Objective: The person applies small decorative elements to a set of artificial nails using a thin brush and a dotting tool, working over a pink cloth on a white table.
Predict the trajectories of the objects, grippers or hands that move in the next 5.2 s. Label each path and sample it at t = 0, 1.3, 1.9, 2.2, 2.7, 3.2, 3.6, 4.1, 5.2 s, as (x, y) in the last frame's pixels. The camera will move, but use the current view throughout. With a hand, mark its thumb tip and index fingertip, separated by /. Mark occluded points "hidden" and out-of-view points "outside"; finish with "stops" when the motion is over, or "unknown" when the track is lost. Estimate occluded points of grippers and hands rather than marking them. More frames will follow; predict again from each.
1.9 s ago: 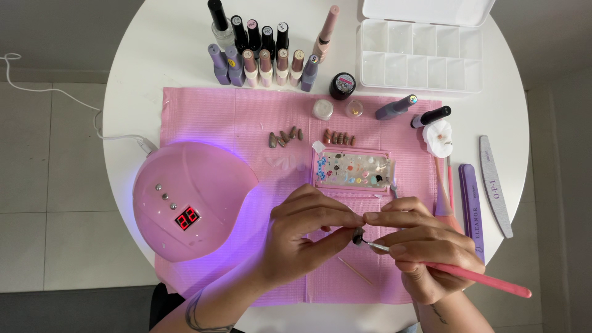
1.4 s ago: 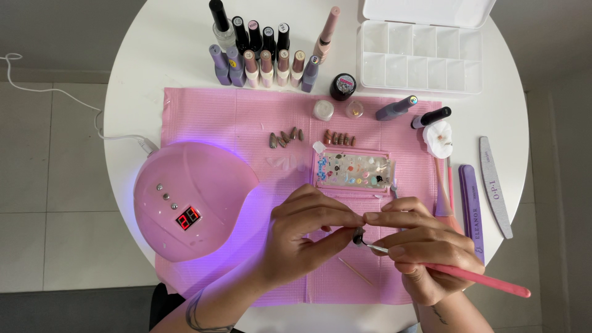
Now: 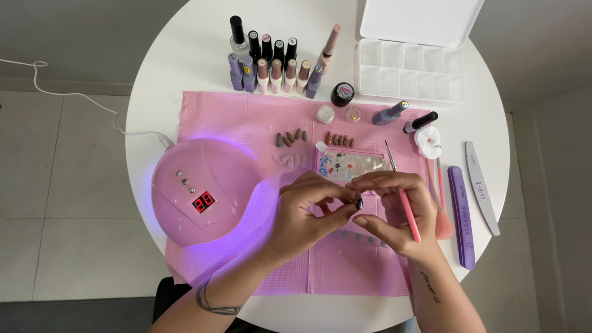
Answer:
thin pink-handled nail art brush: (402, 191) (410, 202) (410, 202) (411, 199) (461, 192) (458, 186) (438, 167) (416, 163) (441, 222)
black artificial nail on a small holder: (358, 201) (360, 206) (359, 204) (359, 206) (350, 214) (343, 174) (344, 177) (347, 182) (359, 210)
left hand: (355, 209)/(356, 195) (357, 211)/(358, 200) (356, 210)/(360, 198) (354, 210)/(359, 199) (350, 205)/(355, 203) (344, 188)/(347, 176) (345, 190)/(346, 179) (350, 194)/(350, 184) (358, 206)/(362, 198)
right hand: (354, 223)/(381, 185) (359, 220)/(392, 198) (357, 226)/(393, 200) (354, 232)/(394, 196) (474, 189)/(428, 175) (434, 177)/(439, 172) (416, 157)/(409, 168) (396, 161)/(393, 174) (429, 224)/(417, 221)

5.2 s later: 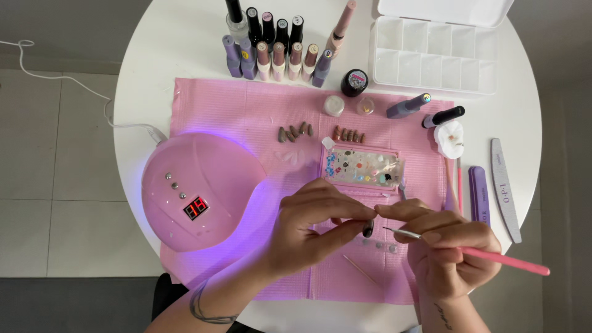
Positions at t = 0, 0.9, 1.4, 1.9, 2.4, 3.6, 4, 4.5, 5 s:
thin pink-handled nail art brush: (466, 251) (449, 279) stops
right hand: (452, 253)/(436, 245) (422, 269)/(413, 267) (421, 267)/(415, 264) (422, 270)/(414, 263) (422, 272)/(412, 262) (419, 275)/(410, 266) (421, 259)/(415, 267) (421, 257)/(414, 262) (421, 273)/(412, 265)

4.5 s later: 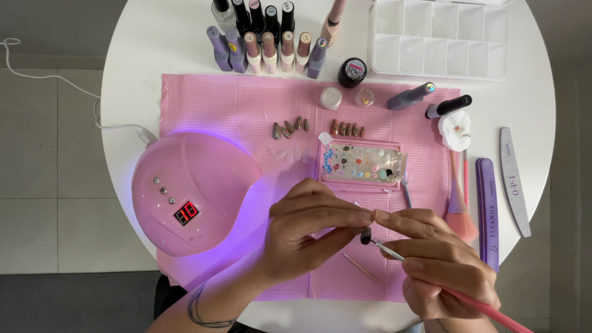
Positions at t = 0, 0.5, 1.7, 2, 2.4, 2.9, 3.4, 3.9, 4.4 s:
thin pink-handled nail art brush: (452, 291) (450, 294) (450, 295) (450, 295) (453, 294) (458, 294) (460, 293) (462, 294) (527, 229)
black artificial nail on a small holder: (365, 236) (366, 236) (365, 236) (365, 236) (365, 236) (365, 237) (366, 237) (366, 239) (358, 225)
right hand: (422, 264)/(414, 269) (422, 283)/(412, 273) (421, 290)/(409, 275) (421, 289)/(408, 272) (424, 288)/(409, 271) (427, 285)/(412, 271) (429, 285)/(416, 271) (428, 285)/(415, 270) (499, 215)/(477, 211)

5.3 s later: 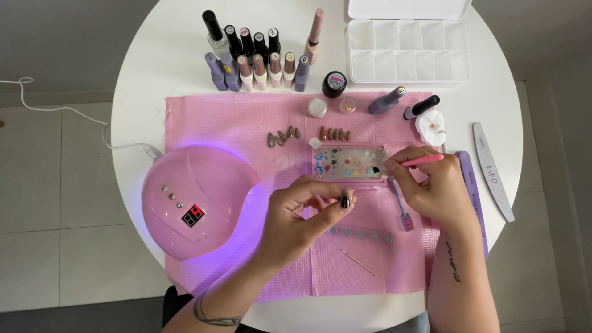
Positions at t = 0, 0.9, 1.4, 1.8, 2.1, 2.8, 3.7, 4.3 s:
thin pink-handled nail art brush: (411, 163) (430, 237) (429, 240) (427, 239) (428, 238) (430, 240) (439, 233) (448, 240)
black artificial nail on a small holder: (345, 199) (346, 220) (349, 220) (348, 221) (348, 220) (348, 221) (351, 224) (361, 231)
left hand: (349, 207)/(349, 192) (350, 214)/(354, 207) (350, 212)/(355, 207) (348, 212)/(353, 207) (349, 212)/(353, 207) (348, 214)/(354, 207) (355, 222)/(361, 216) (361, 230)/(367, 227)
right hand: (391, 163)/(391, 171) (417, 242)/(405, 237) (409, 243)/(396, 237) (406, 243)/(394, 236) (407, 241)/(395, 236) (408, 241)/(397, 239) (422, 241)/(409, 238) (421, 244)/(407, 241)

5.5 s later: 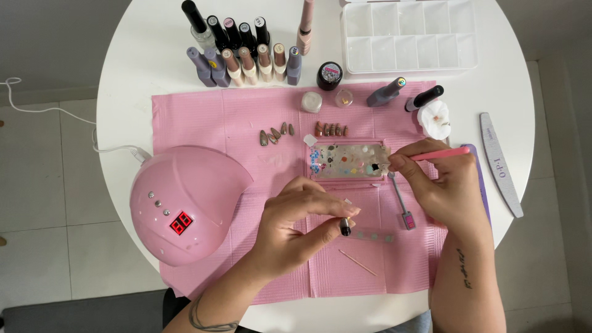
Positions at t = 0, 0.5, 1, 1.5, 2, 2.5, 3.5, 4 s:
thin pink-handled nail art brush: (424, 156) (412, 157) (458, 227) (447, 254) (447, 260) (450, 260) (455, 255) (459, 264)
black artificial nail on a small holder: (345, 227) (343, 226) (349, 234) (353, 247) stops
left hand: (344, 221)/(351, 213) (344, 220)/(347, 214) (350, 236)/(355, 229) (356, 250)/(362, 243) (354, 253)/(359, 241) (356, 251)/(360, 242) (360, 251)/(363, 245) (358, 243)/(363, 237)
right hand: (397, 158)/(394, 162) (390, 162)/(388, 164) (435, 237)/(419, 235) (423, 264)/(404, 256) (418, 269)/(400, 259) (418, 267)/(401, 258) (427, 262)/(405, 255) (432, 268)/(410, 259)

